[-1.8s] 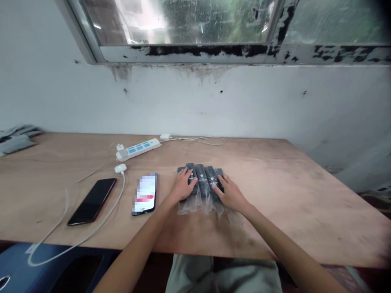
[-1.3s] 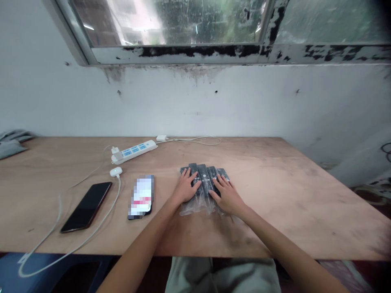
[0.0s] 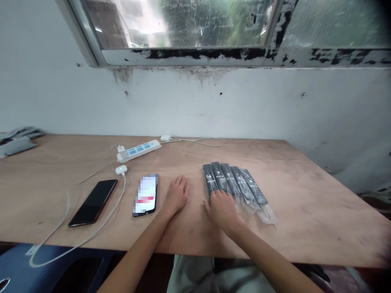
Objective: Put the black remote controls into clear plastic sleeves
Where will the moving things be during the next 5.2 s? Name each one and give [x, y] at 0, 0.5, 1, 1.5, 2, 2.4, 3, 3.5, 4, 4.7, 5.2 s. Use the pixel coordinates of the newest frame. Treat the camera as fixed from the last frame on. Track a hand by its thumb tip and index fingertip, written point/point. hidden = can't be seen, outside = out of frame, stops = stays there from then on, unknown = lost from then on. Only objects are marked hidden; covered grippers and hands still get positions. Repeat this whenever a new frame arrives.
black remote control: [211, 180] [210, 182] [190, 190] [187, 195] [190, 196] [199, 195] [203, 198] [197, 199] [207, 187] [186, 205] [183, 200]
clear plastic sleeve: [211, 184] [210, 186] [191, 195] [189, 199] [193, 197] [204, 187] hidden [179, 162] [189, 195] [183, 203] [183, 200]
left hand: [187, 187]/[187, 179] [188, 186]/[187, 179] [181, 176]/[180, 171] [175, 176]/[176, 178] [176, 173]/[176, 177] [185, 162]/[186, 162] [184, 157]/[186, 156] [153, 133]/[154, 133] [171, 162]/[171, 164] [177, 176]/[177, 180] [175, 174]/[175, 177]
right hand: [206, 199]/[211, 199] [213, 204]/[209, 207] [195, 215]/[194, 219] [199, 208]/[198, 214] [203, 206]/[200, 204] [197, 214]/[200, 198] [198, 218]/[197, 203] [201, 219]/[200, 207] [208, 213]/[209, 201] [192, 222]/[195, 217] [218, 196]/[221, 198]

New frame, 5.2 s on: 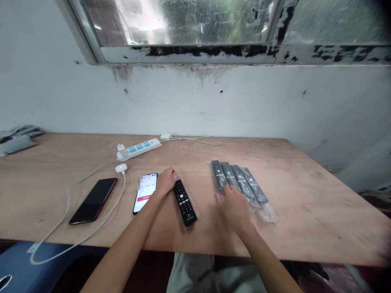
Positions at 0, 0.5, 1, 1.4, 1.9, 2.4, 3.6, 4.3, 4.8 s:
black remote control: [219, 177] [212, 179] [193, 191] [194, 192] [195, 194] [195, 194] [203, 188] [202, 188] [227, 183]
clear plastic sleeve: [221, 181] [212, 184] [194, 195] [196, 198] [197, 199] [197, 198] [208, 178] [205, 169] [173, 149]
left hand: [175, 173]/[176, 176] [174, 170]/[174, 173] [171, 168]/[171, 171] [187, 173]/[187, 175] [183, 170]/[183, 172] [185, 170]/[184, 173] [207, 155]/[206, 157] [200, 141]/[200, 144] [143, 125]/[143, 126]
right hand: [218, 194]/[221, 196] [213, 200]/[213, 206] [200, 218]/[200, 223] [206, 203]/[206, 196] [206, 204]/[206, 197] [207, 203]/[207, 198] [200, 208]/[204, 200] [199, 205]/[203, 198] [221, 208]/[224, 198]

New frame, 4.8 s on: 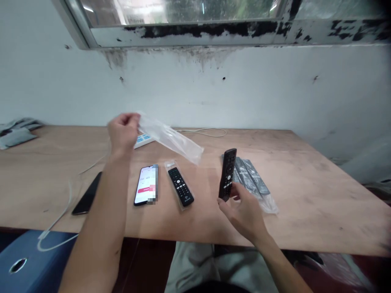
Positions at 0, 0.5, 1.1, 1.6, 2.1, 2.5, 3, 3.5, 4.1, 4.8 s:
black remote control: [228, 175] [199, 181] [191, 187] [194, 182] stops
black remote control: [235, 173] [235, 173] [235, 173] [231, 171] [208, 178] [204, 181] [206, 184] [207, 186] [212, 180] [216, 183]
clear plastic sleeve: [171, 139] [189, 184] [192, 184] stops
clear plastic sleeve: [236, 177] [236, 177] [236, 177] [232, 176] [210, 182] [206, 186] [210, 192] [210, 190] [211, 174] [222, 161]
left hand: [139, 115]/[139, 116] [186, 159]/[186, 161] [183, 162]/[184, 166] [183, 161]/[184, 164] [181, 158]/[182, 162] [179, 157]/[180, 158] [197, 165]/[196, 168] [196, 162]/[195, 165] [206, 147]/[205, 148] [214, 132]/[213, 134]
right hand: [221, 200]/[224, 190] [208, 204]/[209, 198] [198, 199]/[200, 195] [232, 189]/[233, 193] [216, 203]/[216, 207] [214, 202]/[217, 210] [217, 193]/[216, 188] [218, 192]/[216, 188] [213, 198]/[218, 189] [213, 201]/[216, 189]

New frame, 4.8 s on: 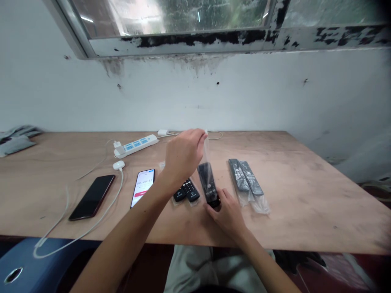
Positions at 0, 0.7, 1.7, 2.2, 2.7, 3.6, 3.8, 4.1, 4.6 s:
black remote control: [209, 185] [231, 175] [204, 190] stops
black remote control: [238, 176] [238, 176] [238, 176] [238, 175] [232, 176] [214, 185] [214, 185] [215, 186] [219, 181]
clear plastic sleeve: [207, 164] [182, 137] [203, 186] stops
clear plastic sleeve: [240, 182] [240, 182] [240, 182] [240, 180] [233, 181] [217, 191] [217, 191] [218, 191] [218, 178]
left hand: [205, 136]/[206, 138] [149, 118]/[151, 119] [193, 164]/[194, 166] [191, 165]/[190, 168] [190, 165]/[190, 168] [202, 164]/[202, 165] [204, 166]/[202, 170] [202, 165]/[202, 165] [213, 152]/[211, 154]
right hand: [209, 203]/[212, 192] [228, 199]/[234, 187] [212, 206]/[215, 205] [237, 191]/[243, 197] [232, 197]/[232, 203] [228, 193]/[224, 192] [227, 194]/[224, 188] [227, 194]/[224, 189] [221, 200]/[226, 190]

